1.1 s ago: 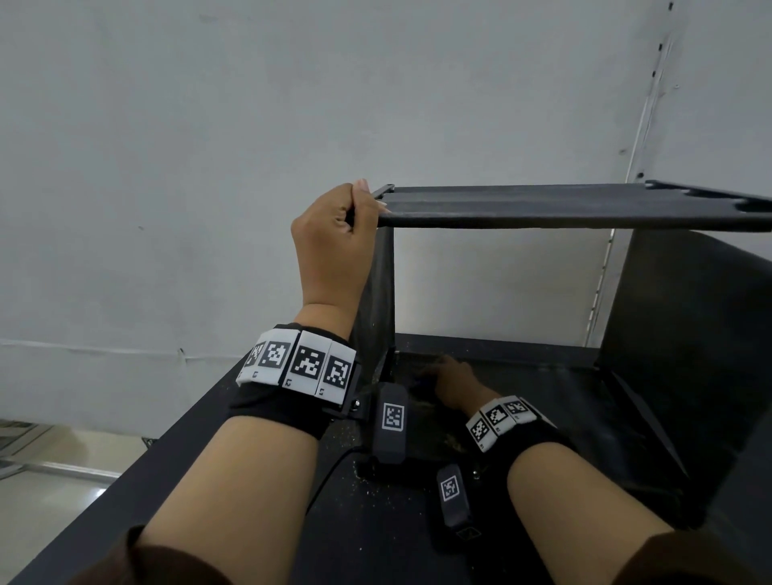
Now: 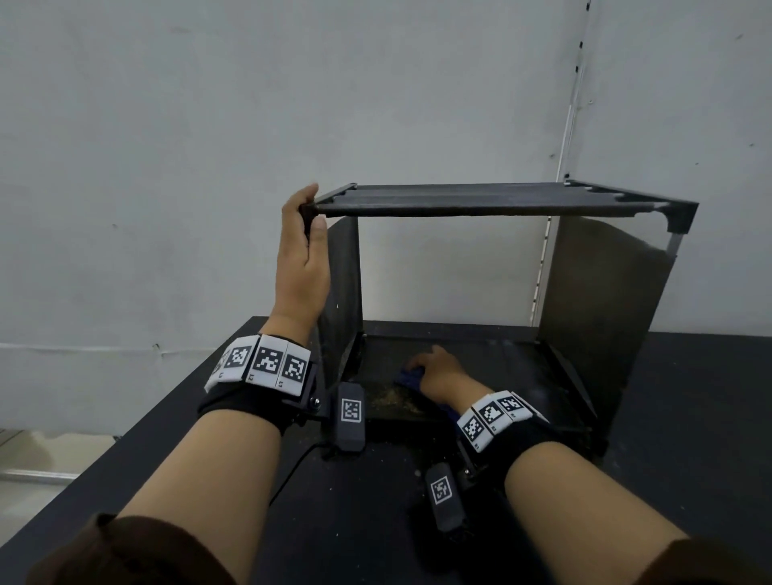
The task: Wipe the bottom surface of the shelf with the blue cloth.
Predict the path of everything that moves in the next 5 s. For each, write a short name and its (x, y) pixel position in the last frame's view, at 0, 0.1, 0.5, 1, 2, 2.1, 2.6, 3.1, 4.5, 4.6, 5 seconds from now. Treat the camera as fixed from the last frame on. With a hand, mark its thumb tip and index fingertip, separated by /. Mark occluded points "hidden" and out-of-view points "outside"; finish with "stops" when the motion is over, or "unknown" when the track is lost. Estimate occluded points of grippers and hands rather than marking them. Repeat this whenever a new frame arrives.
blue cloth: (410, 379) (406, 384) (385, 389) (380, 387) (359, 361) (352, 365) (383, 405) hidden (411, 439) stops
left hand: (318, 221)/(315, 193) (321, 230)/(314, 194) (318, 253)/(320, 201) stops
right hand: (404, 379)/(407, 368) (396, 382)/(402, 375) (386, 400)/(378, 392) (383, 384)/(377, 384) (355, 355)/(353, 348) (346, 361)/(344, 354) (381, 392)/(352, 397) (356, 389)/(355, 386) (399, 423)/(366, 409) (393, 428)/(361, 417) (395, 423)/(360, 418)

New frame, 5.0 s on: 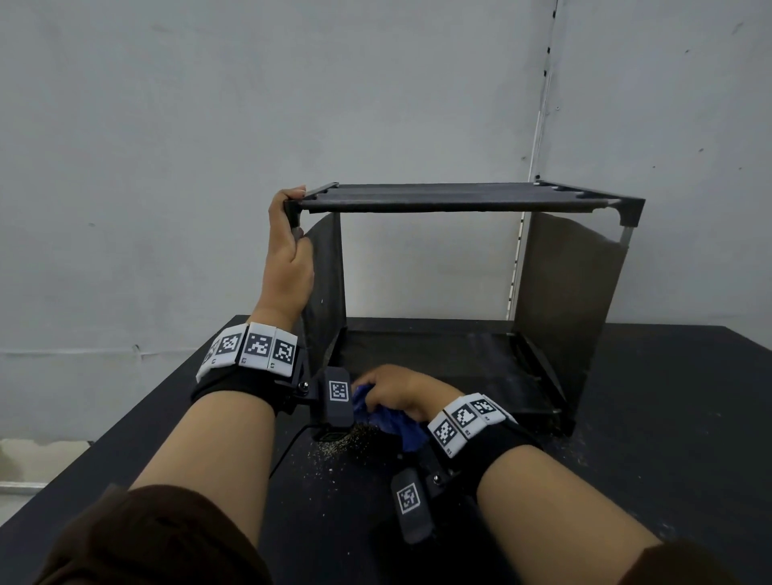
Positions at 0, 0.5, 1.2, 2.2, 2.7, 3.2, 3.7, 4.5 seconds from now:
blue cloth: (391, 421) (392, 417) (365, 406) (579, 250) (598, 287) (570, 306) (487, 293) (473, 299)
black shelf rack: (450, 305) (449, 308) (457, 308) (440, 311) (430, 308) (404, 303) (349, 285) (329, 281)
left hand: (301, 251)/(304, 198) (303, 245)/(295, 192) (303, 248)/(301, 199) (493, 227)/(506, 197) (526, 322)/(539, 319) (495, 411)/(495, 400) (434, 385)/(436, 377) (423, 337)/(422, 339)
right hand: (378, 409)/(345, 406) (383, 407)/(344, 409) (343, 382)/(341, 389) (622, 252)/(590, 251) (640, 283)/(605, 275) (613, 296)/(575, 296) (524, 279)/(494, 279) (495, 282)/(471, 282)

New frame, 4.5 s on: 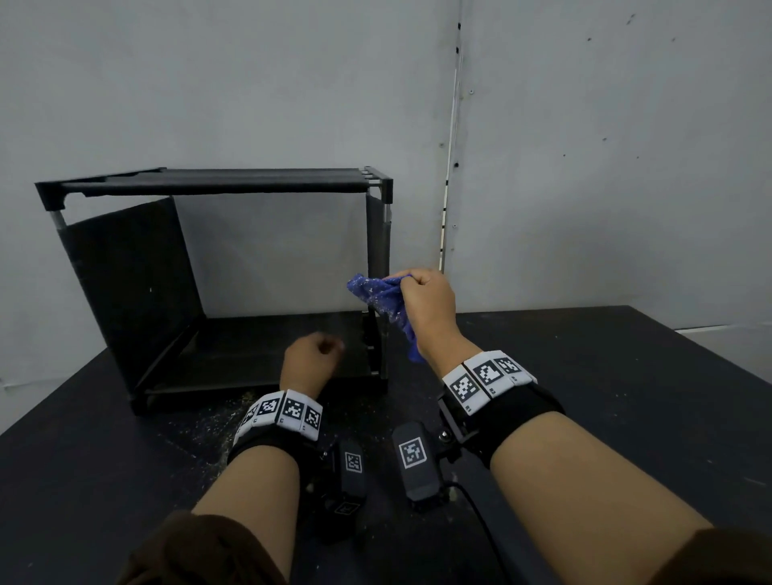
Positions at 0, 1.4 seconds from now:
blue cloth: (386, 302) (481, 322)
left hand: (340, 344)/(340, 346) (461, 315)/(465, 299)
right hand: (409, 281)/(382, 283) (498, 308)/(491, 304)

